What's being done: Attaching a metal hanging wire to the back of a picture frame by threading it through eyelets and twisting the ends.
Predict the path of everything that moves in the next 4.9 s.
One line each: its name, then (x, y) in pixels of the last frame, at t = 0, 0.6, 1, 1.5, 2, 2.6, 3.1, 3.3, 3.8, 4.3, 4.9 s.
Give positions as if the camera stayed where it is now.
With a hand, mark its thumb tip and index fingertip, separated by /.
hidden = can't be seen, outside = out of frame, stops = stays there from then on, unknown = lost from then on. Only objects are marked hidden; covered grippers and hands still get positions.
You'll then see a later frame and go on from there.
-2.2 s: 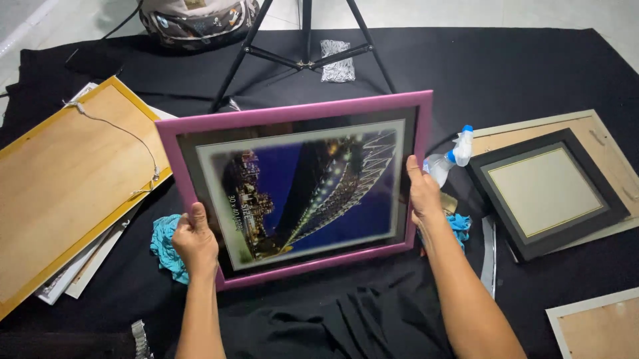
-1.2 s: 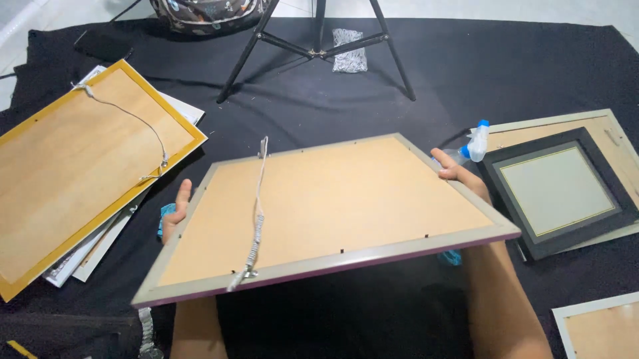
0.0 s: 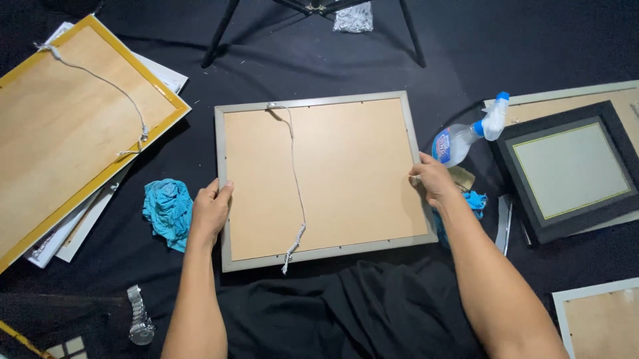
pink picture frame with grey and tan back: (323, 179) (318, 175) (319, 168) (320, 161) stops
silver hanging wire: (296, 179) (295, 176) (296, 173) (293, 167) (308, 166) (289, 169) (290, 171) (291, 170) (293, 165) stops
left hand: (234, 183)/(232, 176) (229, 185)/(220, 180) (233, 193)/(218, 175) (300, 240)/(286, 230) (291, 235)/(284, 239) (286, 232)/(284, 233) (290, 243)/(291, 243) (289, 243)/(290, 243) (294, 245)/(290, 246) (287, 245)/(285, 248) (287, 241)/(285, 247)
right hand: (407, 173)/(407, 151) (409, 174)/(409, 152) (409, 171)/(412, 150) (319, 232)/(309, 219) (308, 240)/(305, 237) (298, 233)/(298, 233) (300, 232)/(301, 235) (299, 234)/(299, 234) (299, 235)/(301, 234) (303, 238)/(298, 236) (301, 231)/(302, 228)

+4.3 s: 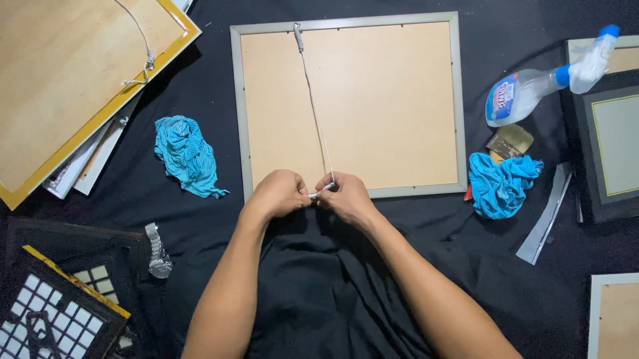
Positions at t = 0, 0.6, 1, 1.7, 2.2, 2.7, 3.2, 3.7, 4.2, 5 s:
silver hanging wire: (315, 112) (320, 112) (315, 112) (313, 113) (313, 112) (317, 112) (312, 112) (311, 114) (289, 113) (297, 115)
left hand: (305, 202)/(302, 204) (305, 196)/(302, 202) (314, 201)/(307, 203) (304, 194)/(299, 199) (306, 201)/(305, 197) (313, 201)/(304, 201) (309, 201)/(303, 204) (302, 187)/(295, 188) (295, 199)/(288, 202) (314, 204)/(305, 194)
right hand: (323, 195)/(318, 192) (321, 187)/(322, 183) (320, 197)/(322, 187) (320, 193)/(319, 193) (320, 199)/(318, 196) (319, 191)/(319, 195) (319, 194)/(318, 193) (316, 178)/(313, 189) (311, 199)/(309, 194) (313, 180)/(318, 195)

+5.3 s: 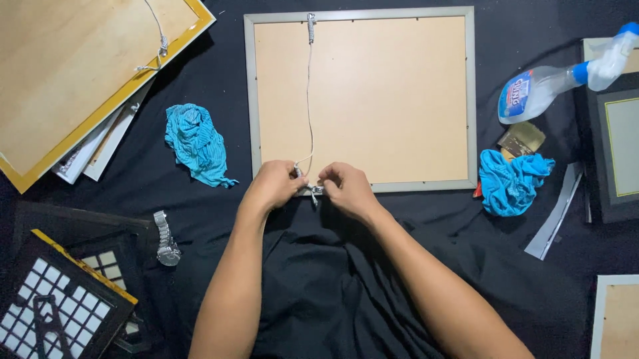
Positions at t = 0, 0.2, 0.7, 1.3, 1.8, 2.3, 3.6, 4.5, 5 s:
silver hanging wire: (309, 106) (309, 106) (303, 104) (303, 103) (331, 103) stops
left hand: (305, 179)/(298, 182) (310, 184)/(305, 185) (304, 191)/(300, 190) (303, 191)/(304, 193) (301, 186)/(302, 186) (311, 197)/(311, 195) (319, 192)/(315, 196) (317, 185)/(314, 191) (323, 192)/(318, 196)
right hand: (326, 181)/(321, 179) (324, 188)/(322, 185) (315, 195)/(319, 195) (319, 192)/(320, 192) (322, 192)/(323, 188) (328, 185)/(330, 184) (327, 185)/(328, 180) stops

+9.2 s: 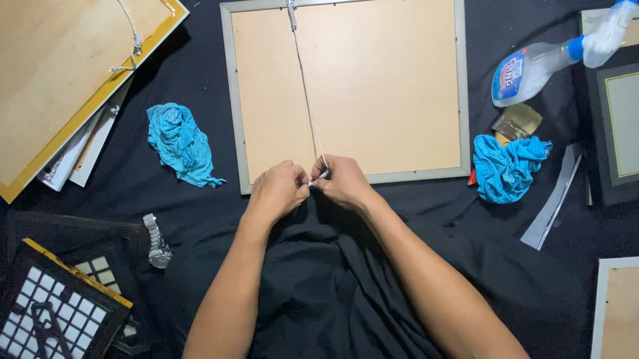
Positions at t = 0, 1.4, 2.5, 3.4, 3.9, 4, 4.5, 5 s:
silver hanging wire: (307, 95) (307, 95) (306, 94) (312, 95) (284, 96) (286, 96) (289, 98) (277, 92)
left hand: (307, 185)/(303, 187) (303, 181)/(300, 186) (303, 186)/(304, 185) (296, 176)/(294, 176) (295, 179)/(289, 180) (283, 177)/(272, 156) (296, 181)/(298, 178) (298, 188)/(293, 186)

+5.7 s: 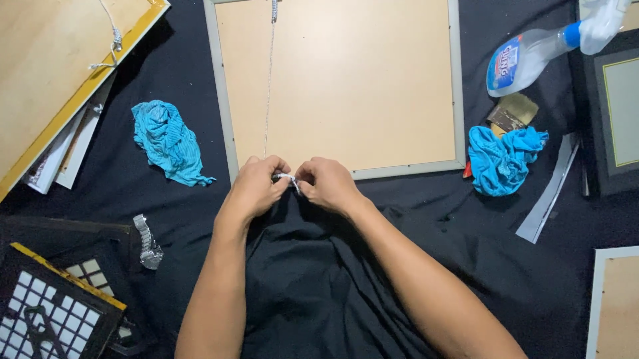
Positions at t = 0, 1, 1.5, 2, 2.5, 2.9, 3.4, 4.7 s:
silver hanging wire: (270, 88) (294, 92) stops
left hand: (288, 177)/(287, 173) (296, 178)/(297, 183) (299, 184)/(294, 188) (292, 182)/(290, 189) (294, 185)/(291, 190) (294, 182)/(290, 182) (301, 183)/(295, 186) (283, 176)/(285, 172)
right hand: (300, 184)/(298, 179) (313, 184)/(311, 183) (308, 185)/(309, 182) (307, 182)/(308, 182) (305, 180)/(310, 179) (309, 179)/(309, 178) (307, 183)/(310, 179) (313, 180)/(310, 178)

